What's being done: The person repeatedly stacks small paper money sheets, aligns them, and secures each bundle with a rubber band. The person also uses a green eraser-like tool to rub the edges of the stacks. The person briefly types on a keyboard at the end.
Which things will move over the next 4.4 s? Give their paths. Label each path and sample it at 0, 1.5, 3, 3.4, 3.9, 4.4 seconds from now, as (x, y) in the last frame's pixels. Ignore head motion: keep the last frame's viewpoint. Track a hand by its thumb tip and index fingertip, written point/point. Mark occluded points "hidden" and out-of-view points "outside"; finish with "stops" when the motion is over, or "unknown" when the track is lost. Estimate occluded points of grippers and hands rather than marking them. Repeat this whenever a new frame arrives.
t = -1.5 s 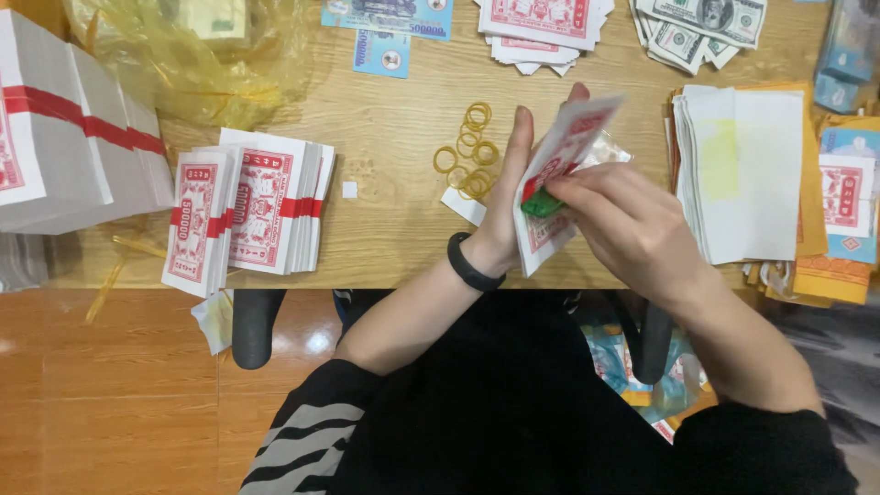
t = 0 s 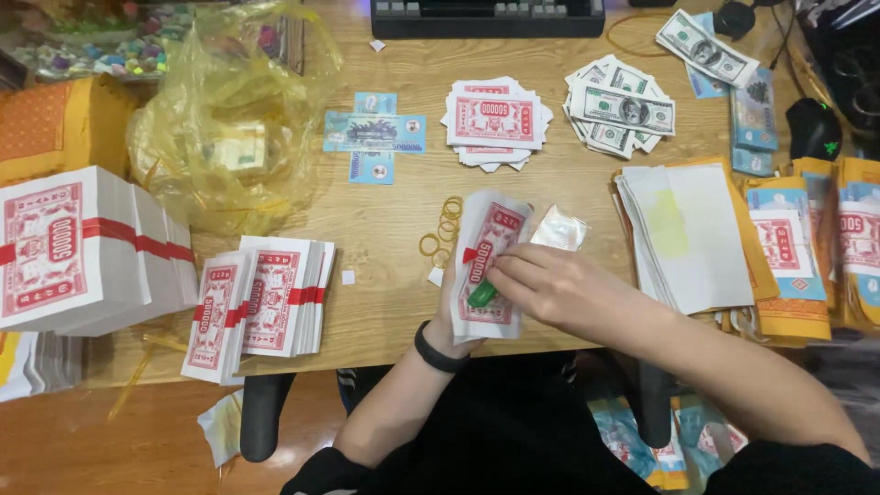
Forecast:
green lighter: (483, 293) (470, 248) (482, 252) (469, 290) (468, 249) (494, 227)
stack of red paper money with red band: (490, 265) (486, 240) (485, 242) (474, 249) (479, 250) (508, 227)
left hand: (458, 235)/(507, 234) (443, 216)/(503, 205) (424, 212)/(492, 195) (417, 220)/(490, 204) (403, 205)/(486, 194) (474, 256)/(468, 248)
right hand: (502, 279)/(494, 274) (491, 260)/(488, 246) (487, 270)/(487, 251) (483, 273)/(474, 267) (464, 270)/(470, 239) (496, 236)/(497, 219)

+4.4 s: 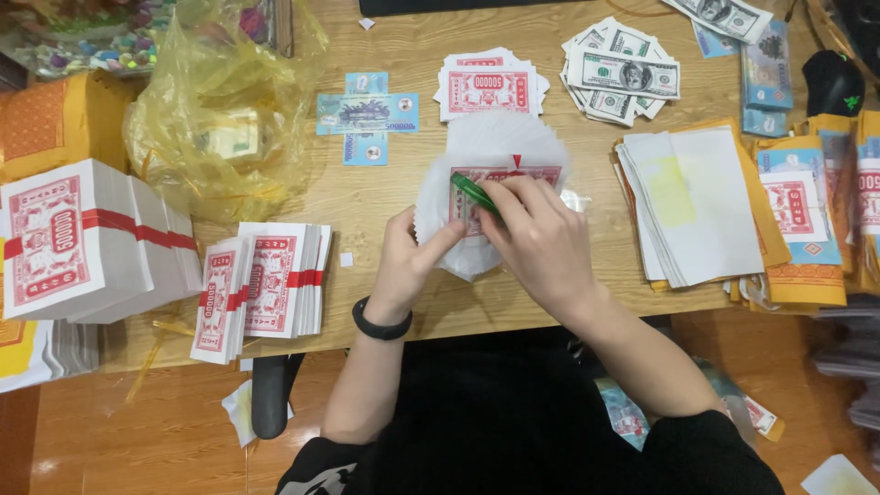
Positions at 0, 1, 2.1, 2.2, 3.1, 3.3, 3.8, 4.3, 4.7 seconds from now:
green lighter: (476, 195) (579, 249) stops
stack of red paper money with red band: (495, 197) (533, 175) (538, 195) (536, 197) (530, 209) (531, 206) (523, 276) (478, 237) (441, 232)
small batch of red paper money: hidden hidden hidden hidden hidden hidden hidden (540, 188) (536, 169)
left hand: (463, 228)/(458, 221) (490, 204)/(479, 192) (457, 189)/(459, 176) (454, 189)/(458, 176) (458, 196)/(447, 175) (504, 245)/(488, 191) (491, 273)/(504, 251) (456, 241)/(454, 222) (481, 194)/(446, 137)
right hand: (482, 207)/(482, 189) (530, 214)/(538, 179) (534, 209)/(532, 185) (534, 211)/(531, 186) (527, 221)/(529, 189) (524, 222)/(528, 193) (522, 251)/(512, 203) (550, 182)/(561, 161) (556, 178)/(556, 164)

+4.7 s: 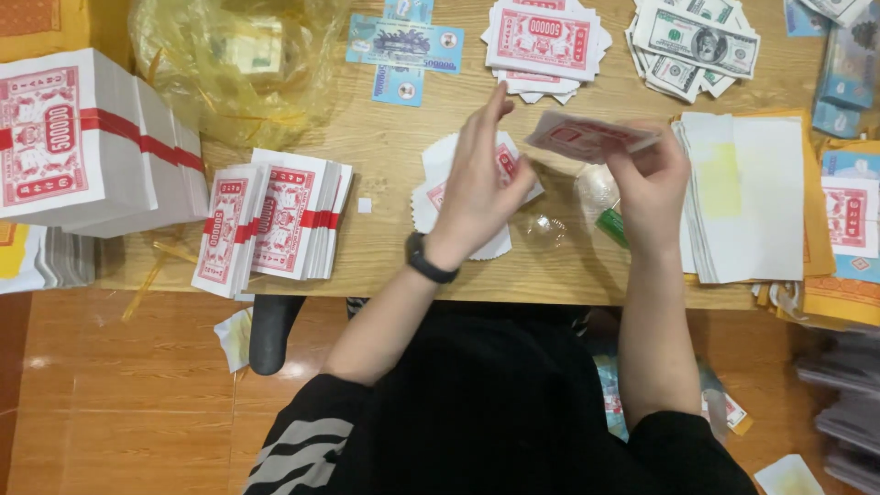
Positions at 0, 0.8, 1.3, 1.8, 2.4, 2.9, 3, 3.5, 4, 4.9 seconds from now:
stack of red paper money with red band: (470, 195) (470, 195) (470, 195) (470, 195) (471, 189) (469, 191) (469, 190) (483, 240) (535, 181) (551, 184)
small batch of red paper money: (591, 138) (580, 70) (543, 44) (544, 45) (537, 38) stops
left hand: (527, 157)/(500, 85) (499, 90)/(494, 47) (446, 139)/(459, 127) (463, 172)/(475, 164) (476, 228)/(473, 215) (471, 238)/(473, 215) (470, 240)/(473, 217) (450, 242)/(463, 219) (495, 196)/(488, 176) (485, 170)/(462, 137)
right hand: (610, 151)/(615, 135) (635, 66)/(640, 72) (584, 25)/(585, 22) (577, 11)/(582, 10) (509, 133)/(516, 124) (477, 183)/(482, 152) (477, 180)/(486, 156) (508, 243)/(496, 234) (527, 192)/(527, 180) (548, 192)/(544, 179)

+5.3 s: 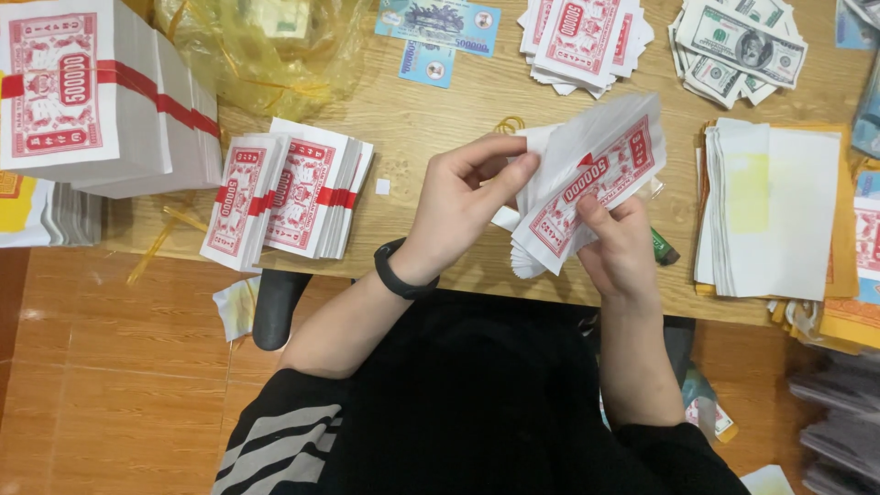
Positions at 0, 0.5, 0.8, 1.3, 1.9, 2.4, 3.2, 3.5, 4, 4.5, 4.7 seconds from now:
stack of red paper money with red band: (588, 183) (593, 187) (547, 243) (518, 232) (501, 156) (499, 149) (606, 151) (606, 154) (599, 159) (594, 168) (594, 168)
small batch of red paper money: hidden hidden hidden (520, 150) (593, 13) (583, 22) stops
left hand: (534, 160)/(541, 143) (555, 223)/(559, 176) (519, 243)/(540, 221) (510, 222)/(511, 194) (480, 169)/(479, 155) (475, 160)/(474, 158) (533, 141)/(536, 127) (531, 140)/(539, 134) (531, 143)/(535, 119) (535, 145)/(529, 102) (532, 147)/(517, 93)
right hand: (583, 191)/(573, 176) (573, 195)/(579, 176) (670, 195)/(594, 148) (552, 198)/(560, 184) (640, 9)/(641, 21) outside (597, 171)/(599, 158) (597, 173)/(599, 158) (590, 178)/(586, 162) (588, 185)/(583, 169) (581, 185)/(577, 171)

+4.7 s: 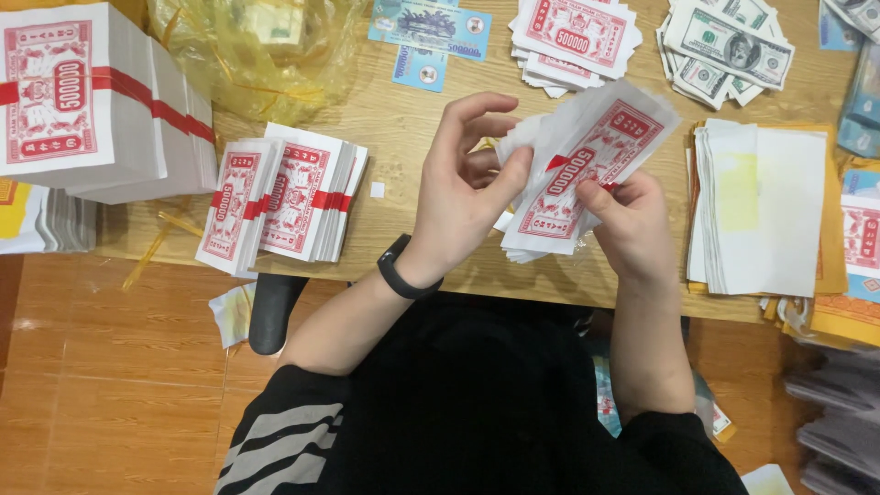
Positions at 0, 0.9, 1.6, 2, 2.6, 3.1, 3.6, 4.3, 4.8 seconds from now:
stack of red paper money with red band: (584, 169) (556, 221) (458, 161) (412, 113) (422, 116) (434, 118) (433, 116) (539, 134) (584, 162)
small batch of red paper money: hidden hidden (637, 60) (587, 18) (579, 23) (592, 25) (582, 25) (577, 34) (577, 34)
left hand: (522, 149)/(507, 96) (509, 226)/(552, 197) (458, 165)/(447, 154) (400, 117)/(395, 128) (414, 110)/(406, 115) (428, 114)/(421, 115) (429, 115)/(423, 115) (512, 132)/(509, 139) (532, 135)/(539, 132)
right hand: (573, 186)/(569, 172) (662, 182)/(593, 127) (708, 53)/(706, 51) outside outside outside outside (535, 138)/(538, 128) (565, 173)/(568, 170)

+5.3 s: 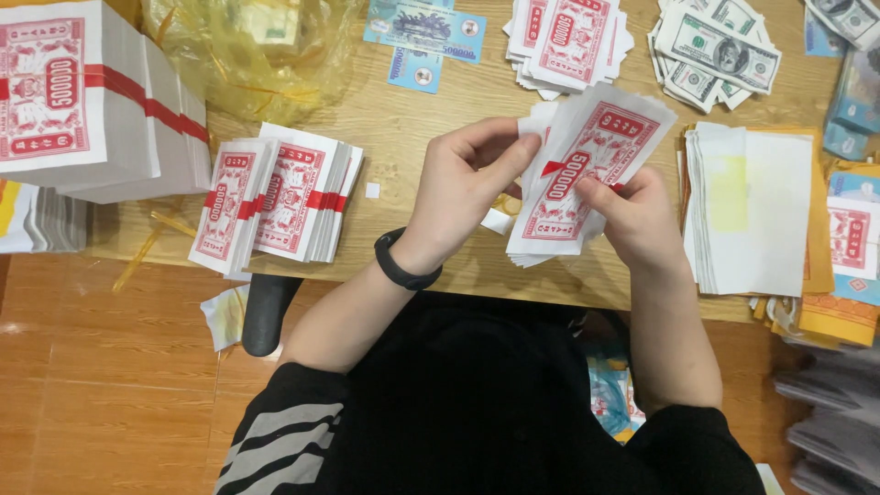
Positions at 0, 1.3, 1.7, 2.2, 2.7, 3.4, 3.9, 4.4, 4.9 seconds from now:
stack of red paper money with red band: (584, 172) (574, 172) (567, 176) (568, 204) (570, 219) (535, 199) (432, 95) (500, 119) (528, 150)
small batch of red paper money: hidden hidden hidden hidden hidden hidden (583, 18) (550, 25) (550, 25)
left hand: (536, 142)/(541, 120) (534, 178)/(531, 126) (541, 186)/(554, 169) (532, 199)/(546, 187) (533, 206)/(549, 190) (519, 181)/(521, 176) (411, 93)/(413, 85) (473, 113)/(469, 126) (487, 124)/(497, 112)
right hand: (572, 184)/(568, 175) (555, 182)/(554, 177) (553, 185)/(552, 172) (657, 173)/(605, 111) (561, 176)/(550, 126) (548, 167)/(551, 154) (629, 27)/(625, 28) (540, 103)/(533, 100) (538, 125)/(536, 121)

